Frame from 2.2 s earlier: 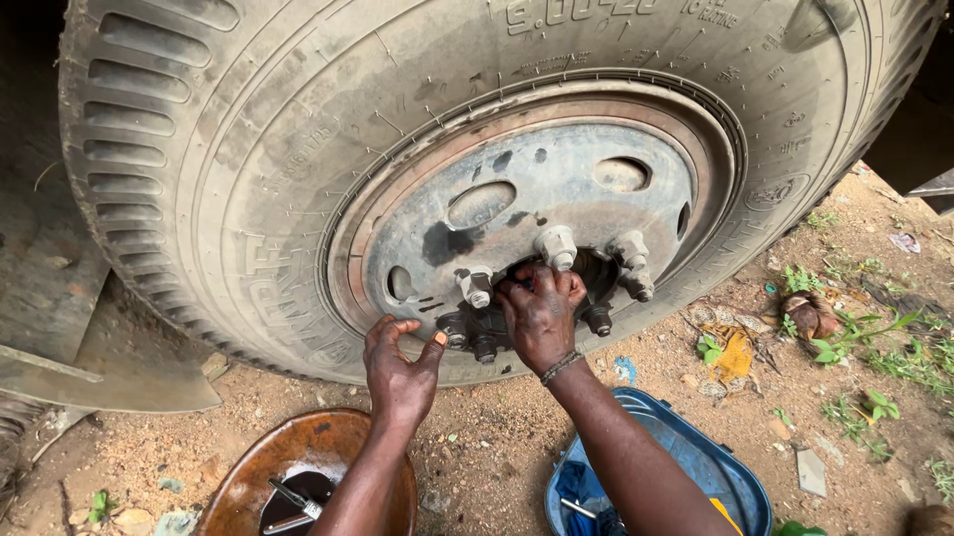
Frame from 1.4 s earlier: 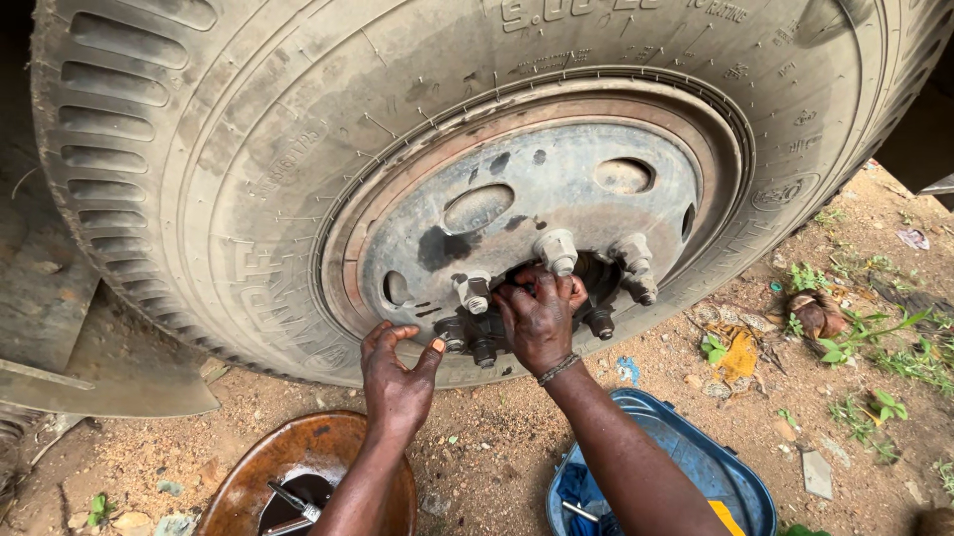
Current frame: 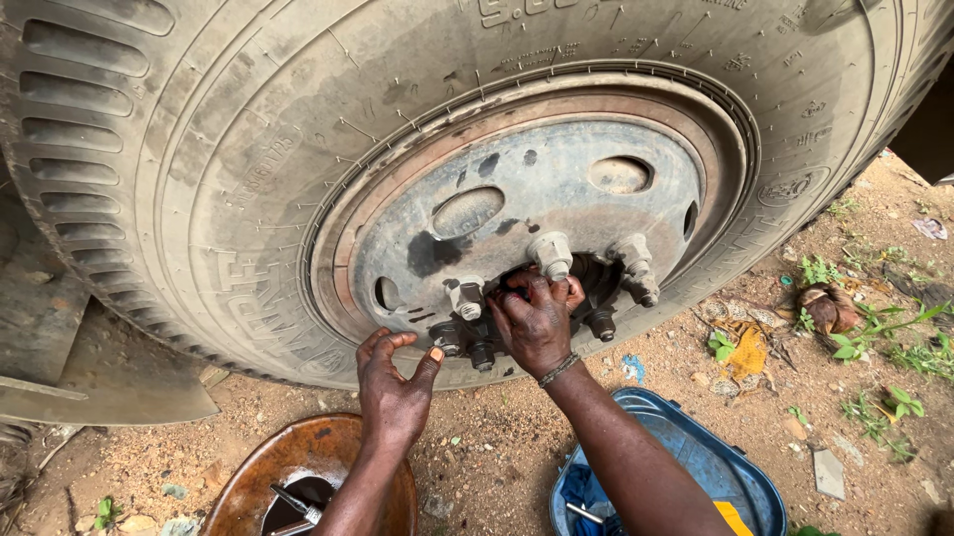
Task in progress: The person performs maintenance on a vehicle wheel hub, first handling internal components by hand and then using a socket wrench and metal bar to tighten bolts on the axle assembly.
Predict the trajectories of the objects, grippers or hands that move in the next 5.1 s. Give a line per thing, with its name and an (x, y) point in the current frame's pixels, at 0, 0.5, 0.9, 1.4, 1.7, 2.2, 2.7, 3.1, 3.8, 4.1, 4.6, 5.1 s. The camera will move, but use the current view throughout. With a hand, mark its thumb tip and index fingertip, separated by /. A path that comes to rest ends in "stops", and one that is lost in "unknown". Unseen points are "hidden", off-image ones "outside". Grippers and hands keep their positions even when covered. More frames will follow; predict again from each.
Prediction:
left hand: (441, 356)/(413, 340) (441, 356)/(414, 341) (441, 357)/(416, 341) (441, 357)/(415, 342) (441, 358)/(415, 343) (440, 359)/(413, 344) (433, 361)/(410, 345) (414, 356)/(396, 341) (436, 370)/(414, 352) stops

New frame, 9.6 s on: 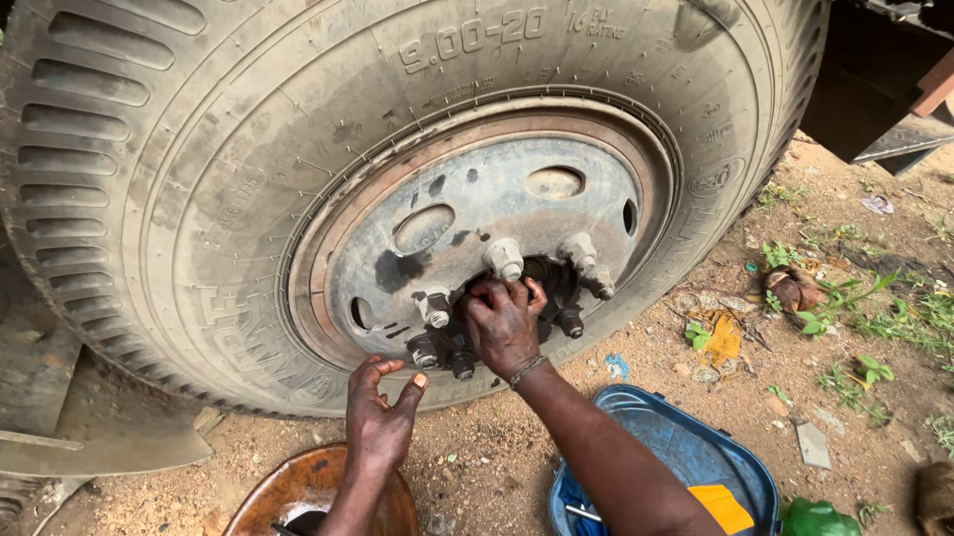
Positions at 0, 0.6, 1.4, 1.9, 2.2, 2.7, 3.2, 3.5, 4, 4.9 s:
right hand: (468, 313)/(467, 308) (475, 310)/(473, 307) (461, 305)/(464, 300) (485, 282)/(503, 270) (489, 281)/(504, 265) (485, 281)/(499, 270) (489, 277)/(503, 263) (490, 282)/(500, 268) (505, 278)/(518, 277) (525, 274)/(525, 275)

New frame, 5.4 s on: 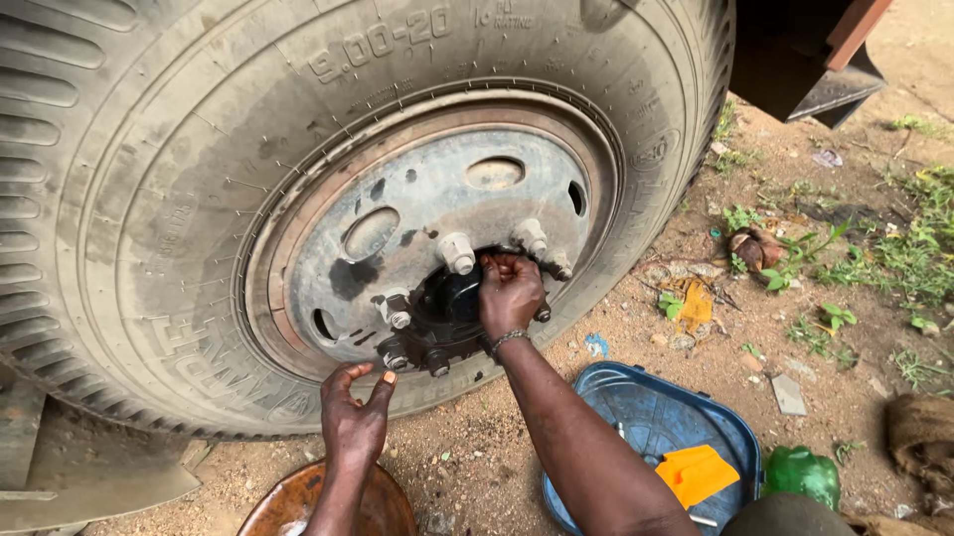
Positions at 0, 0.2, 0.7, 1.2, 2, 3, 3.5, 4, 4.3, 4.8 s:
small dark hub bolt: hidden hidden hidden hidden hidden hidden hidden hidden (518, 375) (508, 302)
left hand: (390, 375)/(369, 367) (390, 373)/(368, 365) (390, 374)/(368, 366) (393, 379)/(372, 369) (390, 374)/(368, 366) (385, 382)/(364, 369) (355, 417)/(332, 408) (391, 382)/(367, 370) (401, 368)/(380, 362) (409, 365)/(386, 358)
right hand: (498, 266)/(498, 262) (498, 262)/(498, 262) (495, 258)/(496, 262) (517, 292)/(517, 296) (506, 271)/(508, 280) (600, 431)/(595, 427) (580, 414)/(576, 414) (550, 462)/(553, 467) (521, 374)/(527, 370) (517, 291)/(515, 290)

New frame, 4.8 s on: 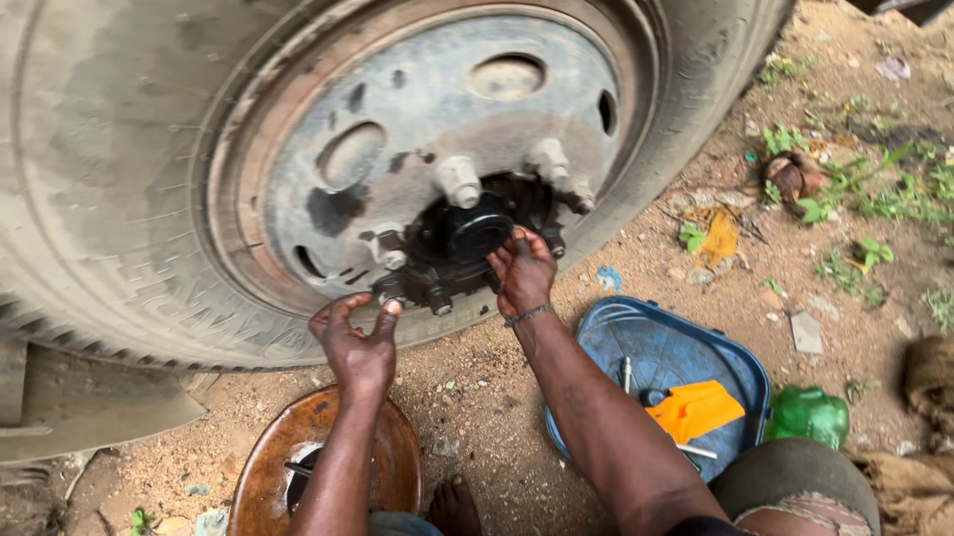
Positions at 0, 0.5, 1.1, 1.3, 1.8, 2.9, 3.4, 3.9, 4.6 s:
small dark hub bolt: (507, 243) (472, 265) (498, 264) (507, 259) (503, 264) (496, 267) (495, 270) (495, 271) (501, 264)
right hand: (517, 230)/(515, 229) (496, 263)/(494, 259) (497, 257)/(498, 251) (507, 253)/(509, 244) (501, 259)/(501, 255) (497, 254)/(497, 253) (496, 251)/(492, 255) (500, 251)/(496, 263) (497, 257)/(497, 253)

